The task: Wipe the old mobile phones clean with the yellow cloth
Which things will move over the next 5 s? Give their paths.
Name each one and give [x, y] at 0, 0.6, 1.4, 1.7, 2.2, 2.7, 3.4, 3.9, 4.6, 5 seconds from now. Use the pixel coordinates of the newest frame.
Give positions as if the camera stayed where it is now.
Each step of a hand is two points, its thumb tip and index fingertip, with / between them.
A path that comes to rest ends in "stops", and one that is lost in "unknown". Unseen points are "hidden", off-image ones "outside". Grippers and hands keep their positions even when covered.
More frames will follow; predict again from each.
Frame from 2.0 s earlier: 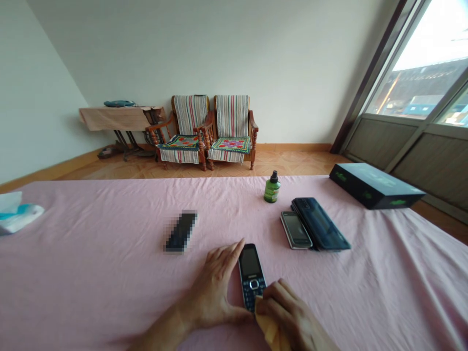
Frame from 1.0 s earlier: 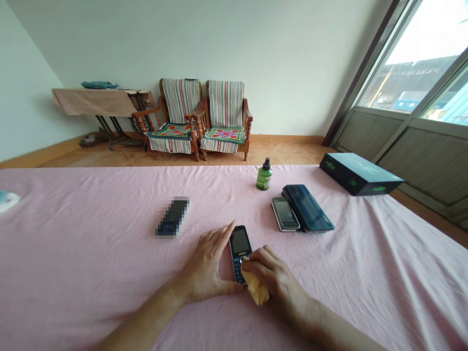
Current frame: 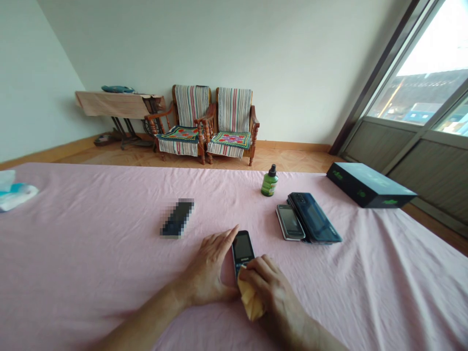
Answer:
yellow cloth: [249, 295] [265, 292] [261, 292] [251, 298] [265, 293] [267, 292] [253, 305] [267, 298] [255, 309] [270, 287]
left hand: [240, 291]/[240, 228] [242, 300]/[240, 229] [241, 299]/[240, 228] [239, 290]/[240, 228] [241, 298]/[240, 228] [241, 300]/[240, 229] [242, 293]/[240, 228] [243, 298]/[240, 228] [241, 294]/[241, 227] [243, 302]/[241, 229]
right hand: [251, 287]/[242, 288] [263, 281]/[252, 281] [257, 281]/[249, 287] [250, 286]/[242, 288] [257, 281]/[249, 286] [265, 280]/[256, 287] [251, 289]/[245, 294] [259, 284]/[252, 291] [251, 293]/[244, 299] [267, 278]/[254, 277]

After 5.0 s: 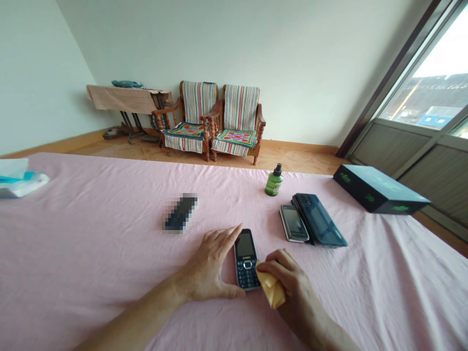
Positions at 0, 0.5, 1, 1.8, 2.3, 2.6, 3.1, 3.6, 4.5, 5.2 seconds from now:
dark blue keypad phone: [247, 258] [248, 258] [247, 258] [247, 260] [247, 258] [247, 258] [247, 256] [244, 249] [242, 242] [245, 247]
yellow cloth: [271, 287] [270, 303] [271, 284] [264, 311] [272, 294] [277, 284] [281, 275] [284, 278] [279, 271] [272, 275]
left hand: [242, 300]/[244, 227] [243, 299]/[243, 226] [247, 298]/[243, 226] [244, 292]/[243, 226] [244, 295]/[244, 227] [252, 311]/[260, 261] [241, 285]/[264, 267] [238, 273]/[257, 253] [234, 256]/[238, 252] [241, 267]/[239, 237]
right hand: [268, 278]/[255, 276] [263, 291]/[253, 299] [267, 276]/[256, 275] [258, 295]/[249, 299] [270, 285]/[260, 291] [268, 278]/[260, 280] [262, 270]/[264, 280] [267, 272]/[267, 280] [265, 262]/[262, 268] [258, 270]/[255, 276]

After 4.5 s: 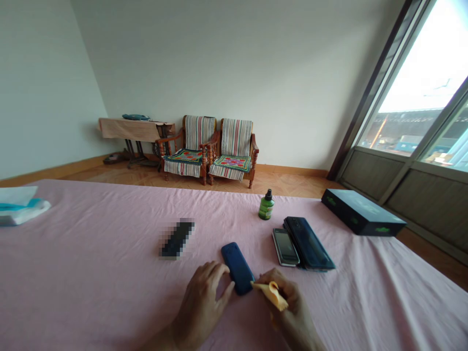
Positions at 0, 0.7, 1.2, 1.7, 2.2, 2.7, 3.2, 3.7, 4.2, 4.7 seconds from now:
dark blue keypad phone: [238, 267] [240, 272] [238, 270] [243, 271] [245, 272] [246, 273] [244, 272] [245, 273] [243, 273] [242, 270]
yellow cloth: [272, 294] [265, 299] [268, 297] [280, 288] [282, 289] [264, 274] [264, 274] [264, 274] [254, 287] [260, 284]
left hand: [229, 282]/[234, 277] [237, 295]/[234, 261] [231, 292]/[232, 269] [223, 286]/[239, 269] [228, 286]/[241, 273] [227, 288]/[241, 273] [228, 287]/[237, 276] [229, 288]/[236, 278] [227, 286]/[236, 276] [222, 283]/[233, 272]
right hand: [258, 285]/[256, 293] [252, 293]/[250, 301] [255, 290]/[253, 298] [271, 279]/[264, 281] [274, 286]/[268, 271] [268, 271]/[254, 260] [267, 271]/[254, 261] [267, 272]/[255, 261] [258, 282]/[246, 270] [264, 282]/[253, 263]

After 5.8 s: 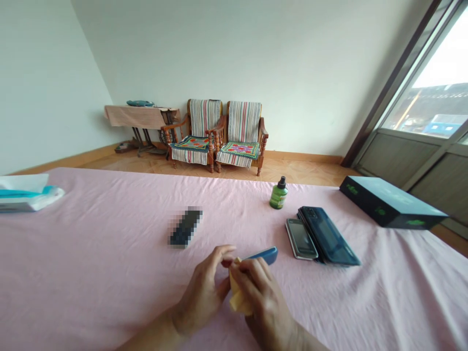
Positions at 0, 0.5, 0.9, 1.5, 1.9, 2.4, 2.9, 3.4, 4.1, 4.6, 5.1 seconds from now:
yellow cloth: [238, 290] [276, 269] [247, 284] [281, 262] [278, 264] [277, 256] [278, 255] [282, 254] [231, 280] [266, 259] [275, 250]
left hand: [235, 275]/[236, 253] [233, 272]/[243, 260] [235, 267]/[244, 258] [234, 266]/[242, 255] [232, 265]/[240, 254] [232, 264]/[239, 255] [231, 264]/[240, 255] [232, 265]/[240, 255] [233, 266]/[235, 239] [232, 264]/[240, 253] [230, 262]/[238, 254]
right hand: [241, 285]/[226, 273] [283, 267]/[267, 251] [259, 276]/[241, 261] [284, 264]/[272, 243] [284, 266]/[276, 273] [281, 257]/[269, 248] [281, 258]/[270, 257] [282, 257]/[271, 255] [235, 275]/[221, 266] [277, 261]/[260, 241] [278, 256]/[269, 259]

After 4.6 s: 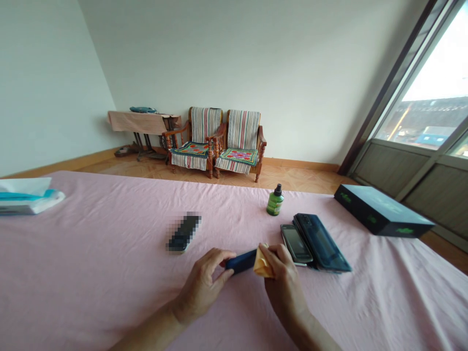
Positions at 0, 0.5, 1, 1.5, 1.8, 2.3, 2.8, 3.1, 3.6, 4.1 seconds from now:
dark blue keypad phone: [245, 261] [245, 259] [243, 255] [240, 254] [239, 254] [240, 253] [242, 253] [243, 252] [243, 254] [242, 257]
yellow cloth: [262, 264] [271, 256] [275, 252] [275, 256] [274, 258] stops
left hand: [229, 269]/[237, 258] [227, 267]/[235, 259] [225, 262]/[230, 249] [225, 260]/[226, 246] [224, 257]/[226, 245] [224, 257]/[227, 245] [228, 269]/[233, 246] [226, 272]/[235, 261] [223, 281]/[242, 270] [220, 286]/[240, 271]
right hand: [272, 266]/[256, 247] [274, 262]/[265, 265] [269, 252]/[270, 262] [264, 250]/[265, 254] [262, 249]/[263, 255] [262, 249]/[262, 256] [267, 248]/[269, 259] [267, 248]/[271, 257] [266, 249]/[270, 259] [266, 250]/[270, 264]

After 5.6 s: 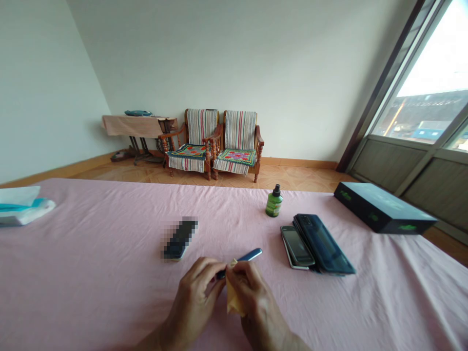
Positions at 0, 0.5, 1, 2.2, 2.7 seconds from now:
yellow cloth: [233, 292] [242, 281] [263, 258] [233, 295] [255, 268]
right hand: [245, 286]/[223, 271] [253, 276]/[231, 262] [269, 261]/[255, 241] [239, 288]/[219, 271] [266, 271]/[246, 254]

